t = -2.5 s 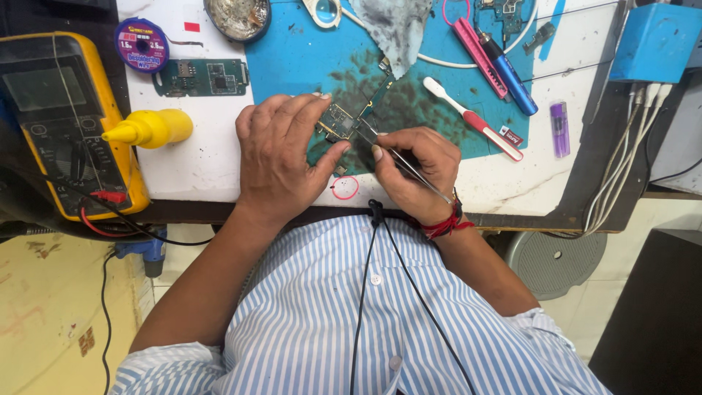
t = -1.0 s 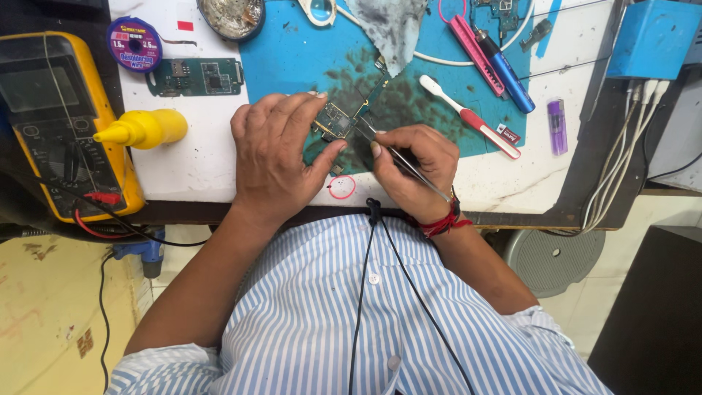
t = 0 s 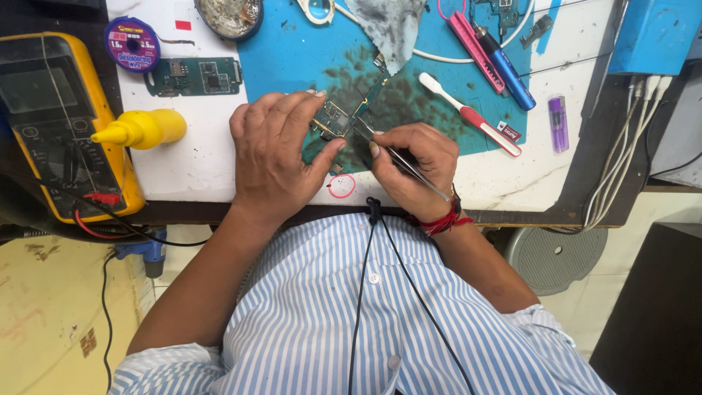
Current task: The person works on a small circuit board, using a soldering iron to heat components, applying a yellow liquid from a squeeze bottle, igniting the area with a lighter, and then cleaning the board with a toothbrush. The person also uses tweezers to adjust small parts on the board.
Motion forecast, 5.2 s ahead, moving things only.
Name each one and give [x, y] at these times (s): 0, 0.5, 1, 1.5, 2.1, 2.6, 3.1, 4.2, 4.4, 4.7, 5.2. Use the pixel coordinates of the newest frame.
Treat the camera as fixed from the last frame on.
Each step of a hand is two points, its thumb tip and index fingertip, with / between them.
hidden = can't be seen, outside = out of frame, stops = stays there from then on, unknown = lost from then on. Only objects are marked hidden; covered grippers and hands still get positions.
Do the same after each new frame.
left hand: [342, 146]/[319, 96] [343, 146]/[320, 96] [342, 146]/[319, 95] [343, 147]/[319, 96] [343, 146]/[320, 96] [342, 146]/[319, 95] [342, 146]/[319, 96] [341, 148]/[318, 100] [338, 151]/[317, 101] [351, 168]/[348, 149] [352, 177]/[346, 164]
right hand: [378, 148]/[380, 138] [375, 144]/[378, 134] [377, 148]/[379, 138] [377, 147]/[379, 136] [379, 145]/[383, 136] [380, 146]/[383, 137] [378, 148]/[381, 138] [378, 151]/[379, 141] [382, 148]/[385, 141] [378, 167]/[387, 148] [386, 167]/[396, 162]

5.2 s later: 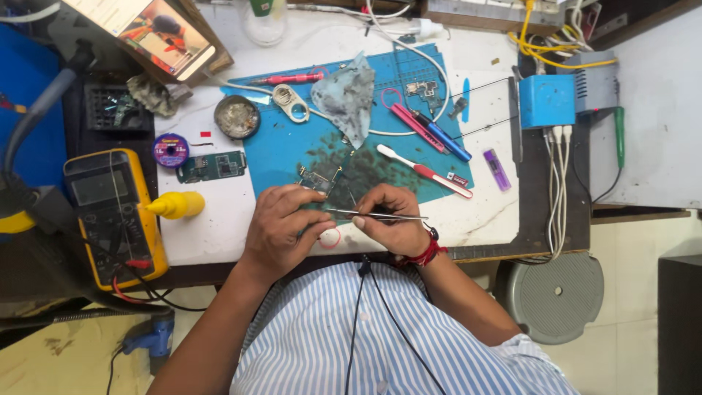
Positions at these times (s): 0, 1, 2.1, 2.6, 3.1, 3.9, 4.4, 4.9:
left hand: [329, 229]/[323, 218] [327, 207]/[295, 168] stops
right hand: [358, 220]/[365, 215] [359, 198]/[361, 185] [355, 202]/[357, 195] stops

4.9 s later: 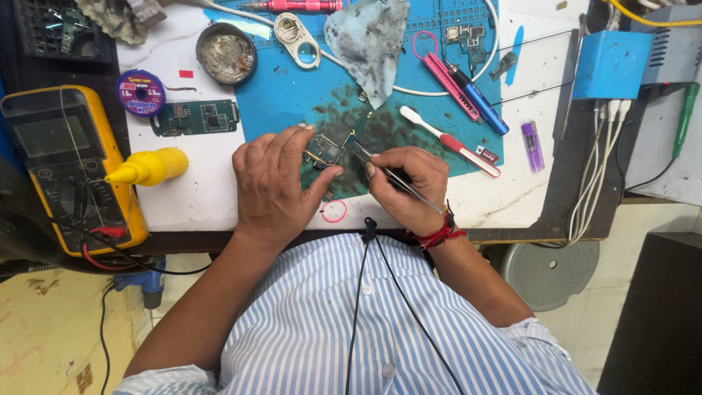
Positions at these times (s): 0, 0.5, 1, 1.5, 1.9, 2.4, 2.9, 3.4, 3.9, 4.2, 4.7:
metal tweezers: [399, 180] [401, 178] [400, 180] [401, 178] [383, 210] [427, 186] [414, 231] [430, 247] [330, 222] [386, 198] [440, 229]
black and yellow hot air gun: hidden hidden hidden hidden outside outside outside outside [330, 216] [354, 169] [218, 196]
left hand: [339, 172]/[308, 128] [339, 172]/[308, 129] [339, 172]/[308, 129] [341, 174]/[308, 129] [339, 219]/[331, 210] [24, 244]/[27, 247] outside [81, 279]/[53, 265] [316, 279]/[280, 252] [350, 296]/[319, 254] [214, 227]/[171, 175]
right hand: [373, 168]/[378, 160] [375, 164]/[381, 158] [374, 169]/[378, 161] [377, 164]/[384, 157] [362, 214]/[367, 202] [423, 178]/[408, 156] [406, 235]/[386, 202] [395, 251]/[398, 235] [321, 233]/[308, 227] [339, 191]/[348, 171] [422, 226]/[430, 168]

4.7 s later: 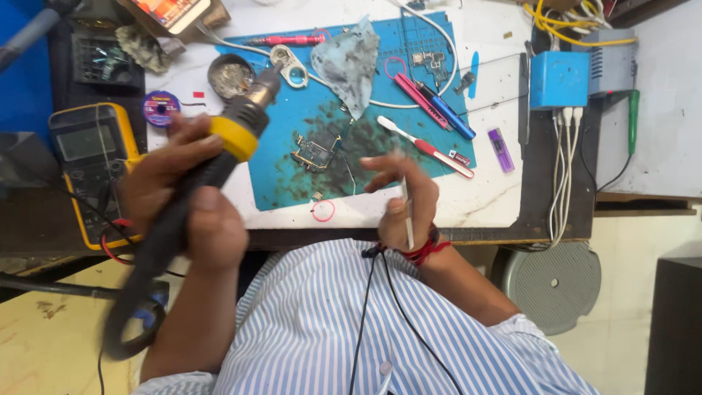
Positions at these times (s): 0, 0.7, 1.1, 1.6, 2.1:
metal tweezers: [406, 206] [383, 169] stops
black and yellow hot air gun: [217, 159] [244, 164] [251, 163] stops
left hand: [212, 185]/[182, 143] [227, 137]/[229, 155] [235, 137]/[238, 158] stops
right hand: [390, 204]/[395, 155] [367, 172]/[371, 156] [365, 173]/[368, 161] stops

